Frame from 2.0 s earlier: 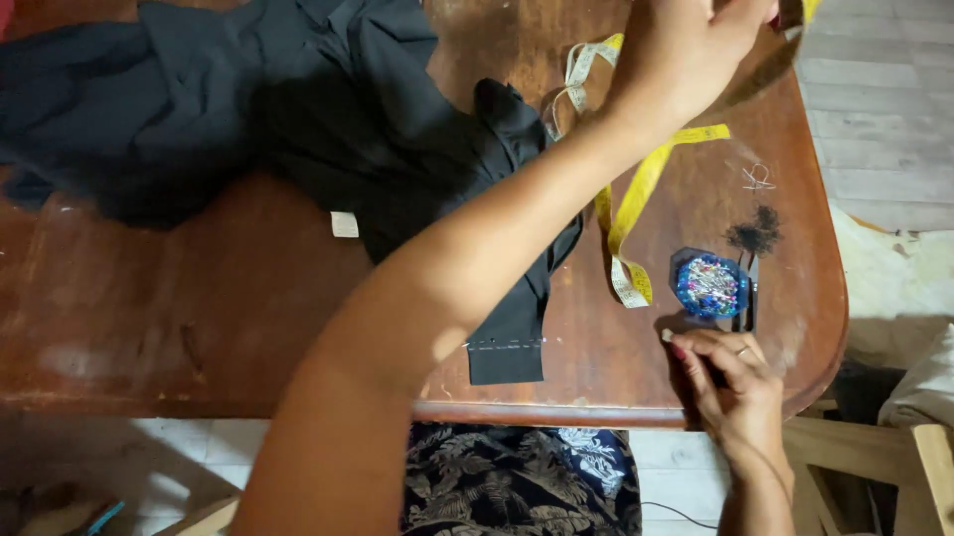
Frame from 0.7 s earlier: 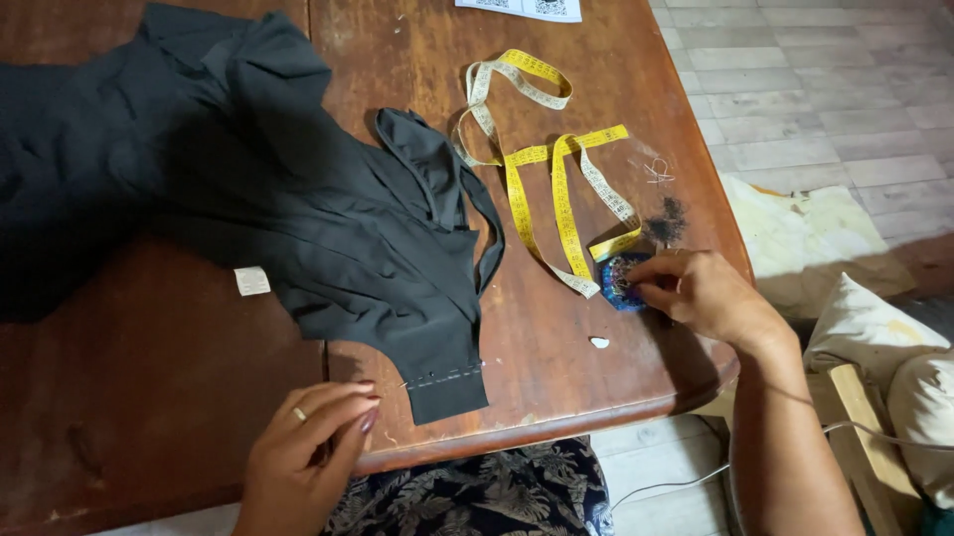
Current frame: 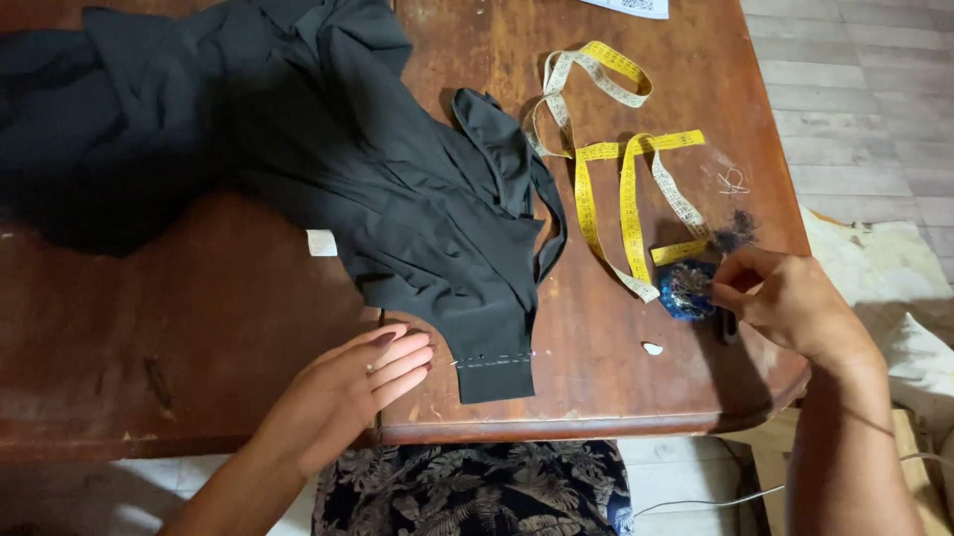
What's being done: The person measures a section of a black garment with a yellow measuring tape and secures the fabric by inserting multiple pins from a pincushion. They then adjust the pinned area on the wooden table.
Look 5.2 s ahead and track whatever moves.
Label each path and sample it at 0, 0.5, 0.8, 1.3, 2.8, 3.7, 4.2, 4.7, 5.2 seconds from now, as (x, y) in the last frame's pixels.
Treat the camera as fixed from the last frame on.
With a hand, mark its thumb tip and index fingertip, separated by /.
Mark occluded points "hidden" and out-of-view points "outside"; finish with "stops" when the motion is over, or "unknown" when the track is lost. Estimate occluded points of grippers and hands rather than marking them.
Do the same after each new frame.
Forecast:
left hand: (383, 343)/(405, 330) (399, 335)/(422, 325) (397, 338)/(422, 323) (411, 360)/(434, 358) (544, 485)/(530, 378) (542, 480)/(529, 383) (540, 475)/(531, 382) (541, 472)/(519, 395) (542, 470)/(515, 391)
right hand: (716, 295)/(720, 296) (725, 287)/(713, 273) (690, 283)/(700, 290) (739, 276)/(731, 266) (561, 374)/(541, 359) (556, 388)/(537, 371) (548, 383)/(536, 366) (542, 381)/(532, 369) (526, 382)/(520, 369)

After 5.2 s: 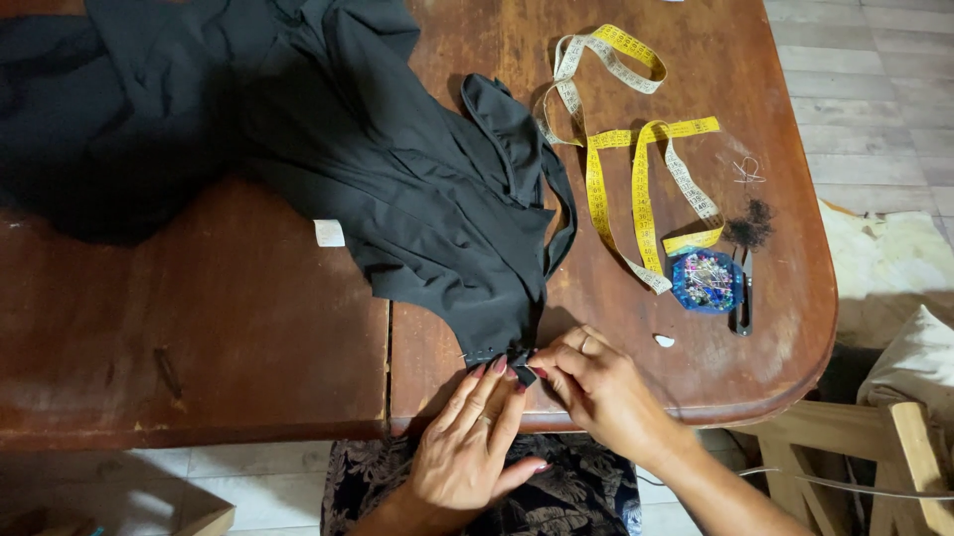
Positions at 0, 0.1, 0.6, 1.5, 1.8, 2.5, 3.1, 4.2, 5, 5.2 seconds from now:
left hand: (552, 462)/(526, 383) (551, 460)/(524, 383) (548, 459)/(528, 389) (548, 466)/(527, 382) (549, 464)/(527, 381) (530, 460)/(527, 383) (526, 465)/(526, 384) (516, 472)/(522, 391) (513, 450)/(517, 387) (498, 480)/(514, 384)
right hand: (537, 374)/(531, 361) (533, 373)/(528, 362) (561, 374)/(541, 359) (549, 379)/(532, 358) (538, 380)/(532, 363) (535, 382)/(518, 365) (550, 381)/(533, 376) (542, 384)/(526, 384) (542, 386)/(539, 374) (555, 381)/(544, 367)

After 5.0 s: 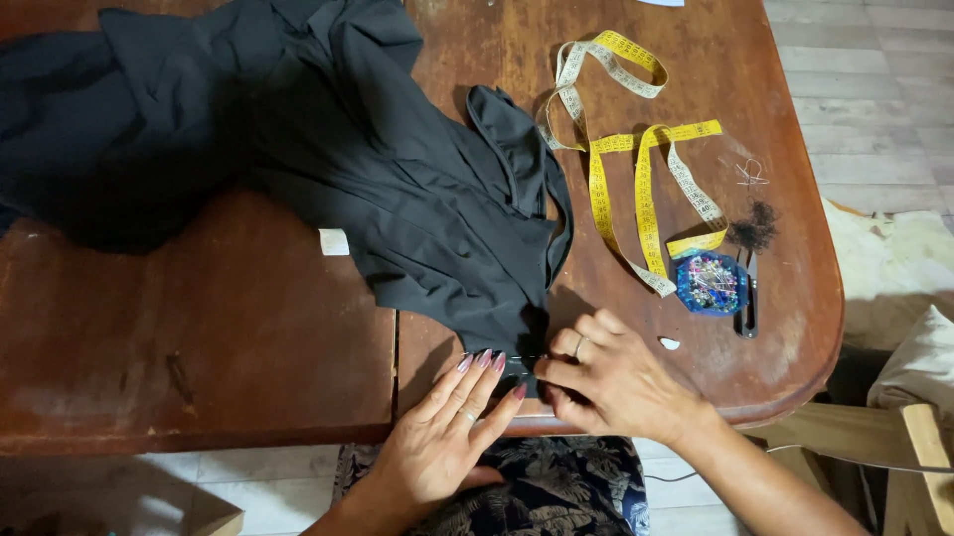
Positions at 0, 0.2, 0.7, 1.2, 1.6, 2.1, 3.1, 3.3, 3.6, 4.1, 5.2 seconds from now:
white-headed sewing pin: hidden hidden hidden hidden hidden hidden (525, 363) (508, 367) (505, 368) (502, 374) (505, 377)
left hand: (517, 451)/(520, 388) (503, 482)/(518, 386) (515, 470)/(526, 392) (531, 468)/(548, 392) (542, 470)/(544, 380) (467, 424)/(431, 352) (504, 471)/(499, 411) (511, 472)/(511, 412) stops
right hand: (545, 388)/(543, 376) (558, 382)/(547, 369) (545, 383)/(542, 375) (694, 300)/(686, 291) (733, 274)/(729, 268) (702, 266)/(704, 262) (541, 374)/(538, 361) (519, 376)/(518, 367) (513, 378)/(514, 366) (511, 385)/(514, 372) (512, 375)/(516, 370)

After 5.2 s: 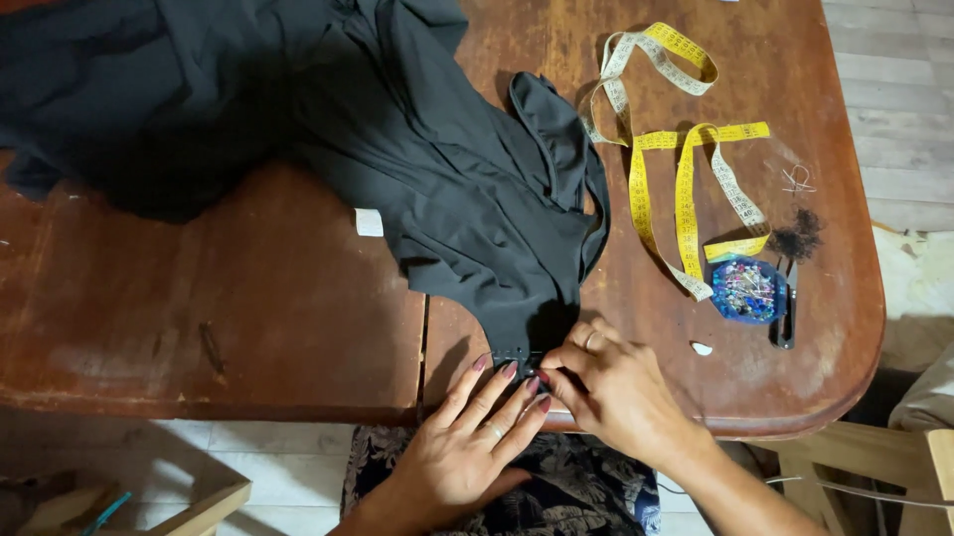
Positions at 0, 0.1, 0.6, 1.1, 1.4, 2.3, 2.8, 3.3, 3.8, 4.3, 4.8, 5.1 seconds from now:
white-headed sewing pin: (537, 371) (535, 369) (535, 372) (524, 371) (513, 371) (518, 370) (521, 369) (521, 369) (506, 368) stops
left hand: (539, 468)/(546, 404) (543, 465)/(546, 404) (535, 465)/(523, 395) (535, 472)/(512, 403) (534, 471)/(508, 407) (537, 470)/(503, 413) (532, 473)/(497, 414) (532, 472)/(495, 410) (534, 465)/(496, 407) (536, 464)/(493, 409) (535, 465)/(493, 407) (522, 456)/(488, 403)
right hand: (544, 370)/(548, 365) (542, 369)/(547, 365) (547, 375)/(549, 369) (533, 377)/(535, 372) (520, 375)/(524, 370) (534, 368)/(541, 370) (528, 372)/(531, 367) (532, 374)/(532, 368) (511, 372)/(515, 370) (536, 368)/(536, 365) (522, 369)/(526, 364) (520, 370)/(521, 364)

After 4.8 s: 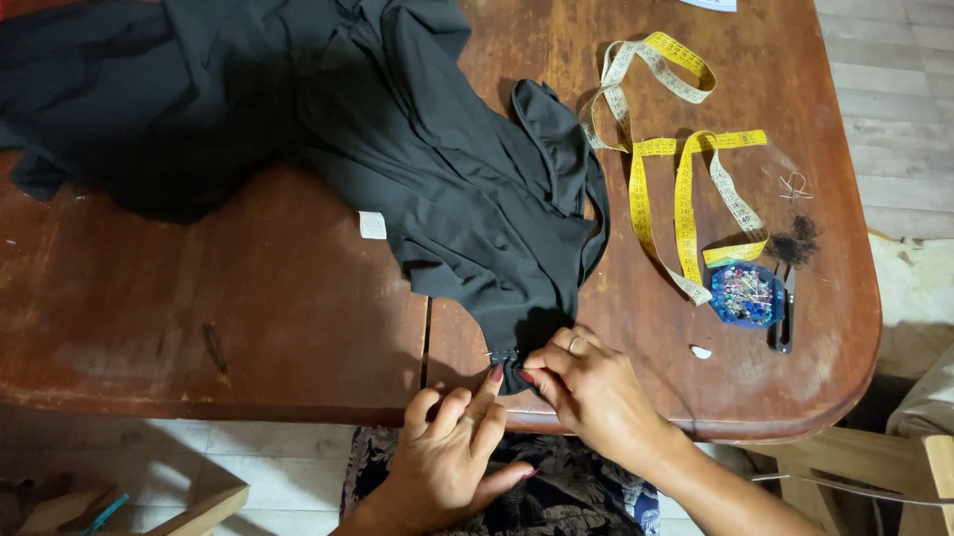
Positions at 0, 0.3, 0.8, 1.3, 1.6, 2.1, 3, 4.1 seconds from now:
left hand: (537, 465)/(495, 408) (524, 456)/(491, 404) (500, 356)/(507, 370) (495, 351)/(509, 367) (494, 355)/(513, 361) (492, 359)/(504, 355) (485, 351)/(497, 355) (498, 353)/(510, 358)
right hand: (524, 370)/(527, 365) (522, 371)/(523, 365) (530, 370)/(531, 364) (526, 370)/(527, 365) (522, 370)/(522, 367) (513, 369)/(516, 364) (561, 357)/(595, 347) (557, 376)/(555, 350)

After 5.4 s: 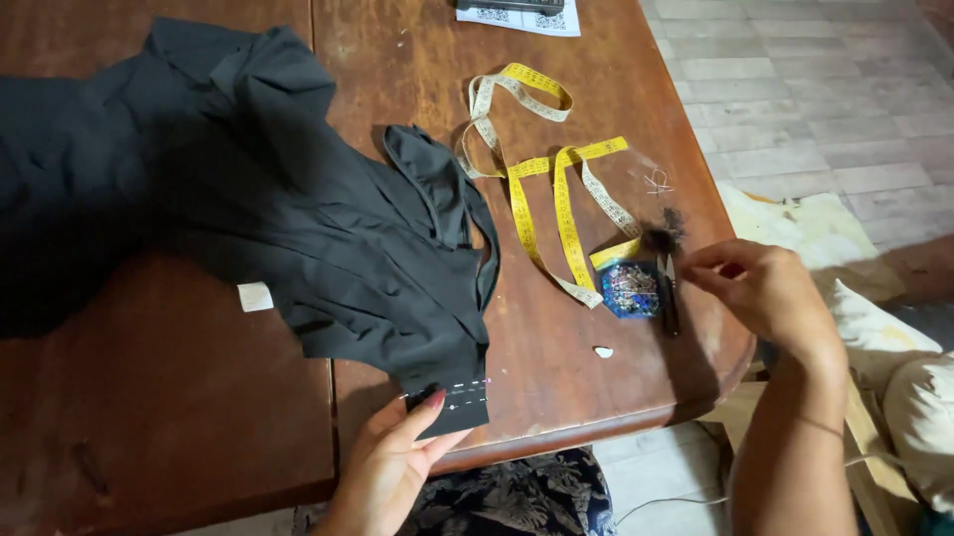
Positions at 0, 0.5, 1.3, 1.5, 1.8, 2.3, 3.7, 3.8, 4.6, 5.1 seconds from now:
black garment: (259, 197) (247, 196) (242, 193) (243, 194) (243, 194) (239, 194) (263, 193) (262, 195) (232, 194) (233, 194)
blue-headed sewing pin: hidden hidden (648, 291) (649, 288) (669, 259) (464, 378) hidden hidden hidden hidden
right hand: (688, 276)/(683, 270) (635, 290)/(645, 288) (663, 280)/(657, 277) (664, 281)/(659, 264) (685, 267)/(689, 257) (491, 373)/(493, 363) (693, 267)/(694, 269) (703, 261)/(711, 263) (478, 375)/(480, 371) (478, 375)/(481, 373)

